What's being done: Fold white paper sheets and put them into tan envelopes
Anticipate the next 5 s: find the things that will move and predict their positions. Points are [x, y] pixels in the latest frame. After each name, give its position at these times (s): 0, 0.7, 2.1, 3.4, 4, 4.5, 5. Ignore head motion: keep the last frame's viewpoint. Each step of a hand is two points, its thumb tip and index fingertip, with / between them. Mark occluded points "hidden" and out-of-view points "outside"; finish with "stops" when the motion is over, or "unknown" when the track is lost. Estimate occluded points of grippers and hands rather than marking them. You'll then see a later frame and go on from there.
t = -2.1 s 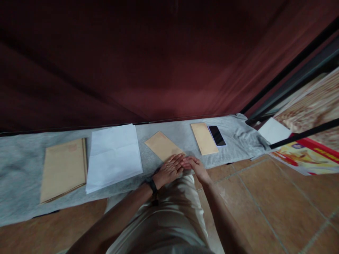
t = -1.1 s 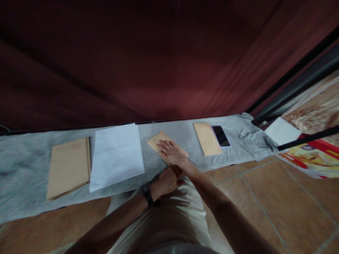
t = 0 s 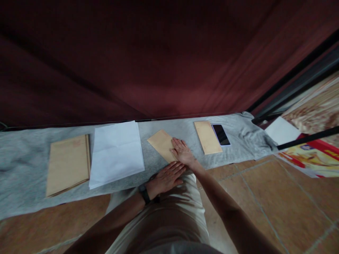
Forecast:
left hand: [184, 183]/[187, 169] [176, 179]/[179, 167] [181, 164]/[185, 153] [177, 150]/[176, 141] [174, 152]/[176, 143] [174, 143]/[175, 134] [174, 144]/[175, 135]
right hand: [172, 151]/[172, 141] [182, 156]/[183, 147] [186, 155]/[190, 156] [179, 160]/[183, 162] [175, 169]/[174, 157] [175, 172]/[171, 161] [174, 172]/[172, 160]

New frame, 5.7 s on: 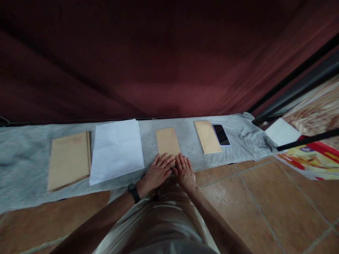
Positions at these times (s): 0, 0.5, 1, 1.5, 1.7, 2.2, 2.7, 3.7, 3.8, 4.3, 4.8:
tan envelope: [168, 147] [169, 147] [169, 146] [176, 140] [174, 140] [171, 145] [171, 145] [172, 143] [172, 143] [171, 146] [170, 150]
left hand: [171, 171]/[176, 161] [169, 178]/[174, 164] [171, 179]/[174, 164] [164, 161]/[161, 151] [166, 158]/[166, 157] [168, 160]/[164, 160] [167, 160]/[163, 159] [172, 161]/[169, 159] [173, 160]/[169, 159] [165, 148]/[163, 147] unknown
right hand: [174, 169]/[176, 157] [181, 160]/[180, 157] [181, 160]/[181, 162] [183, 158]/[184, 160] [181, 158]/[183, 160] [180, 159]/[181, 160] [173, 169]/[173, 157] [187, 158]/[190, 148] [186, 157]/[184, 153] [185, 158]/[187, 159] [185, 160]/[184, 164]

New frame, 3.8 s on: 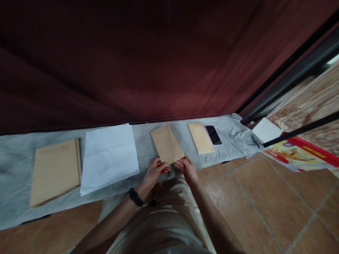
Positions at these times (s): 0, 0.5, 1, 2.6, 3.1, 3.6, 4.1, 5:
tan envelope: [167, 145] [166, 149] [166, 153] [202, 137] stops
left hand: [169, 163]/[165, 162] [161, 151]/[159, 150] unknown
right hand: [181, 158]/[180, 155] [180, 160]/[182, 161] [180, 161]/[180, 165] [207, 147]/[210, 151] [207, 146]/[208, 150] [208, 148]/[207, 151] [210, 149]/[207, 150] [193, 152]/[192, 146]

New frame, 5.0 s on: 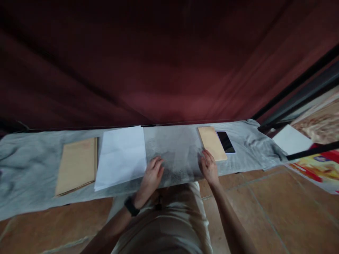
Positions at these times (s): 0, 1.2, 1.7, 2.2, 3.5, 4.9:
creased white paper sheet: [122, 156] [123, 157] [160, 151] [167, 150] stops
left hand: [162, 168]/[164, 161] [144, 179]/[144, 171] [146, 174]/[146, 164] [160, 169]/[161, 160] [169, 154]/[171, 146] [169, 153]/[170, 145]
right hand: [203, 159]/[201, 152] [150, 161]/[149, 163] [181, 158]/[183, 163] [189, 157]/[189, 161] [172, 153]/[173, 146] [176, 153]/[177, 145]

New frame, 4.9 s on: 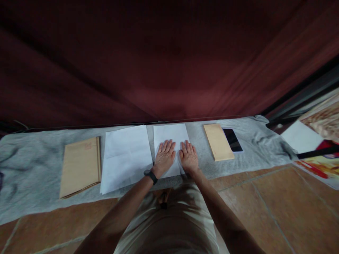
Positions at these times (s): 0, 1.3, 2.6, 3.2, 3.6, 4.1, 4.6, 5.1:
left hand: [174, 152]/[175, 144] [175, 152]/[176, 143] [175, 152]/[176, 143] [170, 140]/[170, 132] [175, 137]/[175, 130] [168, 136]/[166, 128] [168, 136]/[167, 128] [165, 137]/[164, 130]
right hand: [181, 152]/[182, 143] [179, 151]/[180, 143] [180, 150]/[181, 142] [180, 150]/[181, 141] [180, 149]/[181, 141] [180, 144]/[180, 138] [174, 134]/[175, 127] [188, 137]/[190, 131]

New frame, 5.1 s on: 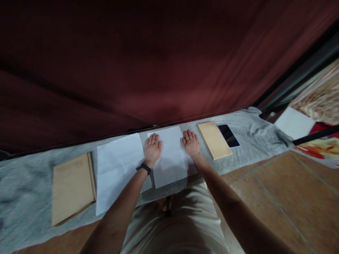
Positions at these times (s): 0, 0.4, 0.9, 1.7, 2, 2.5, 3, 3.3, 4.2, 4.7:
creased white paper sheet: [169, 155] [170, 154] [171, 155] [172, 134] [177, 164] [178, 169] [177, 169] [177, 170] [177, 170] [177, 164]
left hand: [160, 142]/[158, 135] [172, 158]/[170, 148] [155, 151]/[150, 145] [145, 133]/[145, 130] [150, 174]/[157, 172] [154, 179]/[159, 174] [158, 183]/[168, 175] [158, 185]/[169, 179] [152, 191]/[168, 187] [153, 185]/[169, 179]
right hand: [183, 139]/[185, 132] [181, 151]/[181, 142] [186, 144]/[184, 139] [201, 125]/[202, 124] [200, 160]/[198, 159] [200, 163]/[194, 159] [194, 177]/[187, 173] [194, 185]/[189, 176] [199, 181]/[190, 178] [200, 176]/[191, 170]

